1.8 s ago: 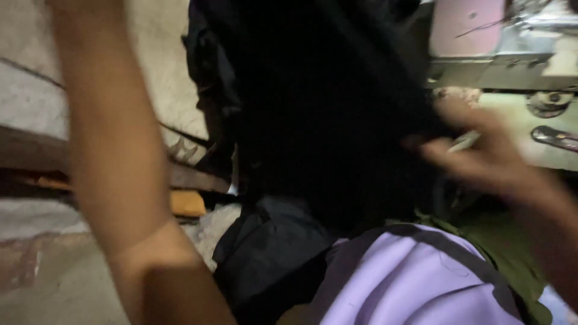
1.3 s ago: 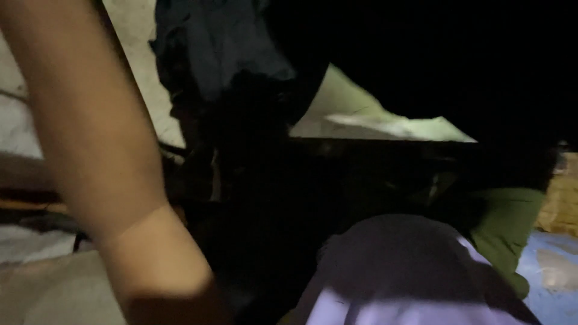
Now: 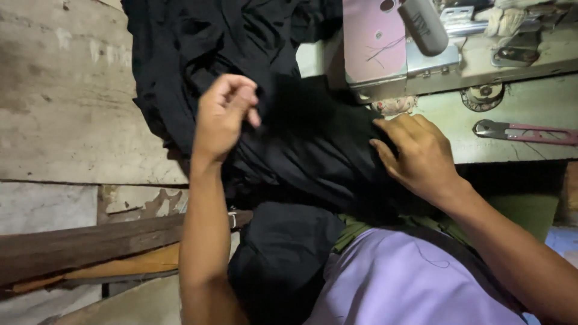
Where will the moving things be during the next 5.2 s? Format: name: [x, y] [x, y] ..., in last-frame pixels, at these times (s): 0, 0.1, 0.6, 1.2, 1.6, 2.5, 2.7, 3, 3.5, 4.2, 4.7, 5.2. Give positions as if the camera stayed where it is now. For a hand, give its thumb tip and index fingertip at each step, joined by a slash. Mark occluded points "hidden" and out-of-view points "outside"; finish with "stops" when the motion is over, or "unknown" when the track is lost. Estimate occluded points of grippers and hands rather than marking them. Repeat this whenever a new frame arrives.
black garment: [312, 140] [317, 144] [316, 151] [178, 201] [249, 282] [283, 242] stops
black garment: hidden hidden hidden hidden hidden [286, 109] [299, 120] [314, 105] [270, 96] [311, 160] [272, 140] [333, 158]
left hand: [249, 82]/[250, 81] [272, 86]/[268, 77] [289, 98]/[289, 99] [68, 196]/[56, 168] [167, 195]/[158, 172] [292, 190]/[297, 186] [280, 53]/[278, 47] [327, 20]/[327, 9] [207, 12]/outside [327, 104]/[326, 107] [227, 5]/outside [336, 116]/[326, 121]
right hand: [374, 139]/[378, 122] [371, 143]/[372, 130] [377, 150]/[373, 151] [319, 192]/[298, 165] [292, 268]/[290, 253] [316, 148]/[312, 146] [313, 143]/[314, 139] [314, 140]/[324, 146] [346, 129]/[345, 132] [380, 76]/[367, 67] [293, 182]/[306, 178] [416, 103]/[407, 96]

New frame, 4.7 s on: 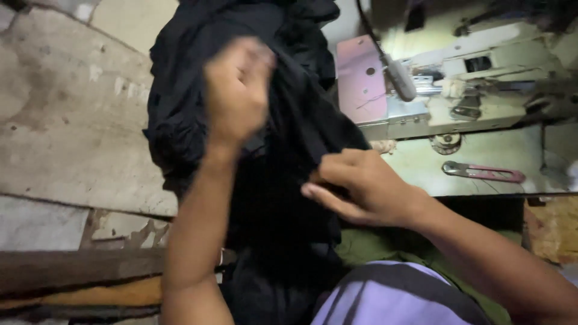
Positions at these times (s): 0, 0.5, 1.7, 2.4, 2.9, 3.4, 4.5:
black garment: [294, 153] [338, 175] [263, 101] [338, 142] [340, 143] [340, 143] [354, 140]
left hand: [268, 53]/[275, 50] [343, 140]/[333, 145] [298, 45]/[296, 45] [374, 99]/[366, 103] [362, 111]/[362, 110] [361, 97]/[365, 95] [377, 82]/[373, 84]
right hand: [311, 187]/[321, 185] [404, 132]/[396, 128] [316, 145]/[324, 146] [412, 126]/[406, 130] [409, 128]/[409, 122] [393, 122]/[398, 109] [408, 117]/[398, 120]

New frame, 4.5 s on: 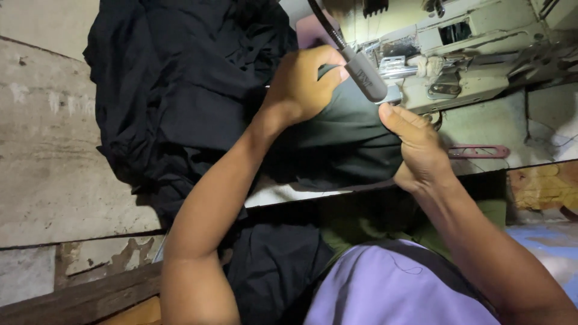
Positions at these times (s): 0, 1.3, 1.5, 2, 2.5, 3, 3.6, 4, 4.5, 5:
black garment: [325, 140] [325, 132] [324, 130] [315, 118] [312, 121] [328, 128] [300, 113] [304, 99] [312, 124] [322, 142]
left hand: [342, 71]/[338, 74] [336, 52]/[332, 53] [336, 42]/[335, 45] [315, 130]/[292, 116] [273, 144]/[269, 129] [299, 105]/[304, 95] [365, 128]/[374, 103] [345, 132]/[335, 124] [267, 152]/[269, 140] [269, 142]/[270, 138]
right hand: [381, 109]/[371, 112] [381, 118]/[377, 125] [378, 117]/[376, 122] [387, 120]/[382, 131] [386, 122]/[387, 140] [388, 146]/[395, 167] [395, 160]/[394, 180] [387, 124]/[381, 138] [393, 139]/[387, 144] [390, 137]/[377, 122]

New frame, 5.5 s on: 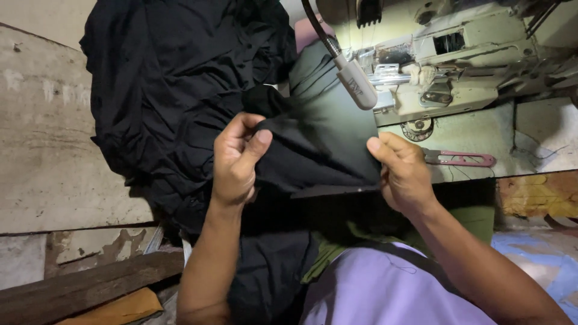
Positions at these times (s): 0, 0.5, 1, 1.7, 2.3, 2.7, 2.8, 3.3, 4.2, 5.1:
black garment: [312, 140] [300, 141] [305, 138] [298, 128] [294, 123] [295, 122] [293, 124] [302, 127] [323, 148] [321, 146]
left hand: [267, 132]/[268, 127] [248, 123]/[262, 102] [251, 104]/[264, 95] [264, 99]/[270, 98] [235, 72]/[237, 70] [245, 63]/[246, 61] [241, 56]/[241, 56] [339, 170]/[317, 146] [302, 152]/[307, 144] [313, 143]/[315, 141]
right hand: [376, 141]/[369, 148] [379, 144]/[371, 150] [381, 136]/[372, 128] [378, 133]/[376, 148] [370, 152]/[374, 165] [371, 146]/[378, 165] [367, 134]/[376, 154] [371, 118]/[364, 133] [372, 159]/[378, 173] [372, 125]/[372, 149]

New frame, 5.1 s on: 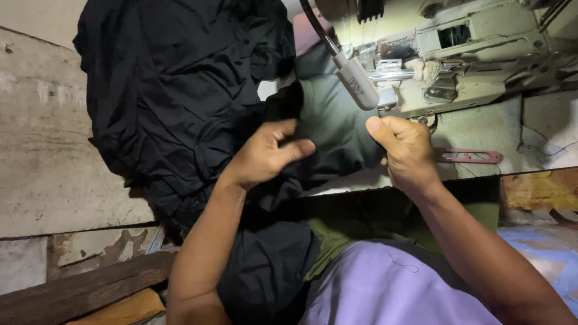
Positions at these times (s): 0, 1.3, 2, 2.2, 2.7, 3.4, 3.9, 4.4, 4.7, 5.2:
black garment: [321, 144] [302, 140] [302, 140] [305, 140] [304, 140] [302, 143] [314, 146] [299, 140] [296, 146] [295, 147]
left hand: [312, 142]/[314, 139] [267, 156]/[270, 125] [254, 136]/[254, 96] [254, 136]/[253, 96] [251, 136]/[252, 100] [248, 124]/[248, 84] [304, 170]/[304, 154] [238, 102]/[244, 103] [234, 90]/[245, 92] [238, 102]/[247, 103]
right hand: [373, 121]/[374, 147] [359, 140]/[364, 143] [386, 127]/[386, 129] [382, 121]/[370, 117] [384, 127]/[375, 115] [384, 144]/[381, 160] [377, 122]/[370, 133] [380, 151]/[370, 154] [355, 184]/[358, 188] [368, 171]/[367, 171]

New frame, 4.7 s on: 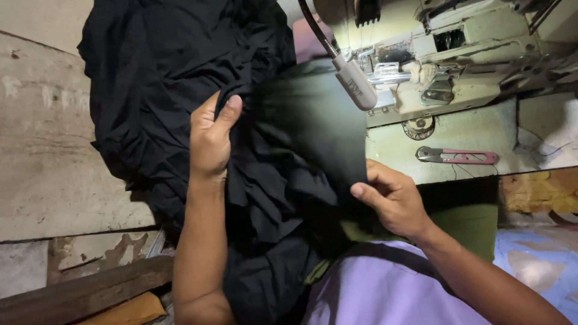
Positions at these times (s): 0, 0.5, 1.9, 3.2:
black garment: [294, 149] [293, 150] [313, 129] [296, 128]
left hand: [234, 95]/[244, 97] [237, 106]/[246, 107] [316, 142]/[297, 122] [264, 76]/[256, 72]
right hand: [352, 186]/[354, 190] [365, 174]/[364, 173] [371, 127]/[369, 131] [371, 128]/[371, 147]

